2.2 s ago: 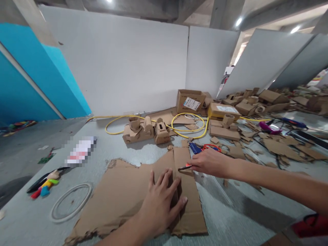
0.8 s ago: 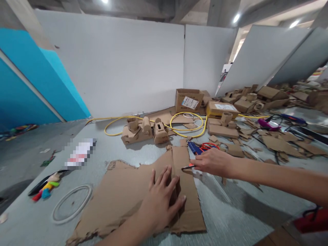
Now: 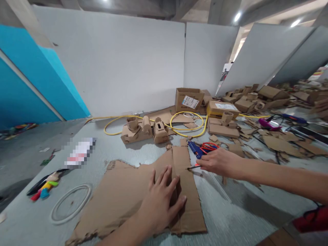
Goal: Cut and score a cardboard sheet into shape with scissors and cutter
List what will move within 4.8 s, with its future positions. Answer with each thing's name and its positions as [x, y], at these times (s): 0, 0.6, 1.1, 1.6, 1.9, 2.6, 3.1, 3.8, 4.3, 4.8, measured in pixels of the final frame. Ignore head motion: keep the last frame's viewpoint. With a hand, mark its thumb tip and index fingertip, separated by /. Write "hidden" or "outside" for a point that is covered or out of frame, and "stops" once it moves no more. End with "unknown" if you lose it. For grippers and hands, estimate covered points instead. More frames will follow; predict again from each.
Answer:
large brown cardboard sheet: [143, 196] [141, 198] stops
red and black utility knife: [197, 165] [182, 164] [180, 166] [178, 166] [178, 165] [179, 166] [181, 165] [182, 166] [183, 166] [181, 165]
right hand: [204, 165]/[202, 166] [185, 166]/[186, 166] [184, 167]/[184, 167] [182, 168]/[184, 168] [182, 167]/[184, 166] [185, 167]/[185, 167] [186, 165]/[186, 166] [189, 165]/[188, 167] [191, 164]/[190, 167] [184, 166]/[187, 166]

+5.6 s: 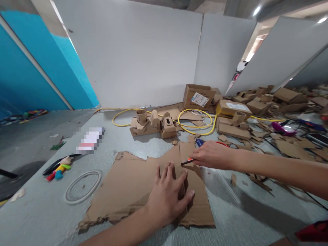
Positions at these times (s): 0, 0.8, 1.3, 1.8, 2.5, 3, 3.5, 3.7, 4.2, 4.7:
left hand: [193, 192]/[187, 172] [194, 192]/[187, 172] [193, 192]/[186, 172] [193, 193]/[186, 172] [195, 194]/[188, 174] [194, 193]/[188, 173] [184, 189]/[187, 172] stops
right hand: [196, 161]/[196, 161] [196, 161]/[197, 161] [193, 160]/[195, 162] [193, 160]/[195, 161] [196, 162]/[197, 163] [199, 162]/[200, 162] [191, 161]/[193, 162] stops

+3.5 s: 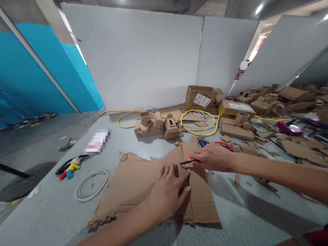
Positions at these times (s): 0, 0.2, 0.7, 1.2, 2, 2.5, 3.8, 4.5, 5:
red and black utility knife: [190, 160] [190, 160] [189, 161] [189, 159] [189, 159] [191, 160] [184, 160] [179, 160] [179, 160]
left hand: [188, 187]/[190, 171] [187, 187]/[190, 171] [188, 187]/[190, 171] [189, 186]/[189, 171] [188, 185]/[189, 170] [187, 185]/[188, 170] [178, 191]/[181, 172] stops
right hand: [194, 161]/[196, 162] [194, 162]/[196, 162] [192, 161]/[195, 162] [193, 161]/[195, 161] [195, 159]/[196, 161] [196, 160]/[198, 161] [187, 160]/[190, 161] [182, 160]/[186, 161] [183, 160]/[186, 161]

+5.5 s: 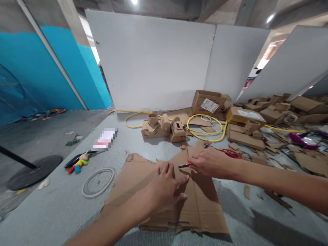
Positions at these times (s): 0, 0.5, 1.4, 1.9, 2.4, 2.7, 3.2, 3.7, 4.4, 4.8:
red and black utility knife: [189, 164] [189, 164] [193, 165] [193, 165] [192, 165] [193, 165] [196, 166] [194, 165] [189, 164] [189, 165]
right hand: [193, 165]/[195, 166] [193, 166]/[196, 166] [197, 165]/[200, 167] [197, 165]/[199, 167] [199, 164]/[199, 167] [200, 165]/[200, 167] [204, 165]/[203, 168] [199, 166]/[201, 167] [192, 165]/[197, 165] [191, 166]/[196, 166]

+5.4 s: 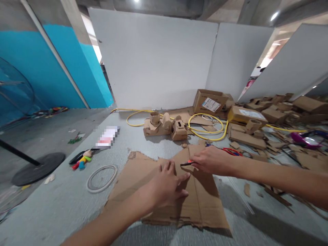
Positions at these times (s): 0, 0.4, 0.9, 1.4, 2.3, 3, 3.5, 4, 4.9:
red and black utility knife: [191, 162] [190, 162] [190, 162] [190, 162] [190, 162] [189, 162] [191, 162] [202, 164] [189, 160]
left hand: [188, 194]/[191, 175] [188, 194]/[191, 174] [188, 193]/[190, 174] [188, 193]/[190, 174] [188, 193]/[190, 174] [187, 193]/[190, 174] [188, 194]/[190, 174] [188, 194]/[190, 175] [178, 198]/[185, 177]
right hand: [194, 163]/[197, 164] [196, 162]/[196, 163] [196, 162]/[198, 164] [194, 163]/[197, 164] [193, 163]/[194, 163] [195, 163]/[194, 164] [198, 163]/[196, 164] [206, 164]/[206, 166] [190, 161]/[194, 162]

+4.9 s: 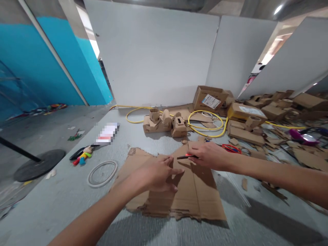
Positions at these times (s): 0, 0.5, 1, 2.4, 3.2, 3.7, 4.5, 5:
large brown cardboard sheet: [167, 183] [166, 183] [166, 183] [166, 184] [166, 183] [166, 183] [194, 187] [198, 198]
red and black utility knife: [188, 156] [187, 158] [187, 158] [187, 158] [197, 159] [207, 160] [211, 131] [190, 152]
left hand: [177, 191]/[184, 171] [177, 191]/[184, 171] [178, 192]/[184, 171] [178, 191]/[184, 171] [178, 192]/[183, 173] [172, 187]/[176, 160] [180, 190]/[180, 164] [175, 192]/[170, 162]
right hand: [189, 156]/[193, 157] [189, 159]/[192, 160] [189, 159]/[193, 160] [187, 158]/[189, 160] [200, 160]/[202, 160] [209, 165]/[204, 160] [208, 138]/[201, 131] [188, 155]/[186, 155]

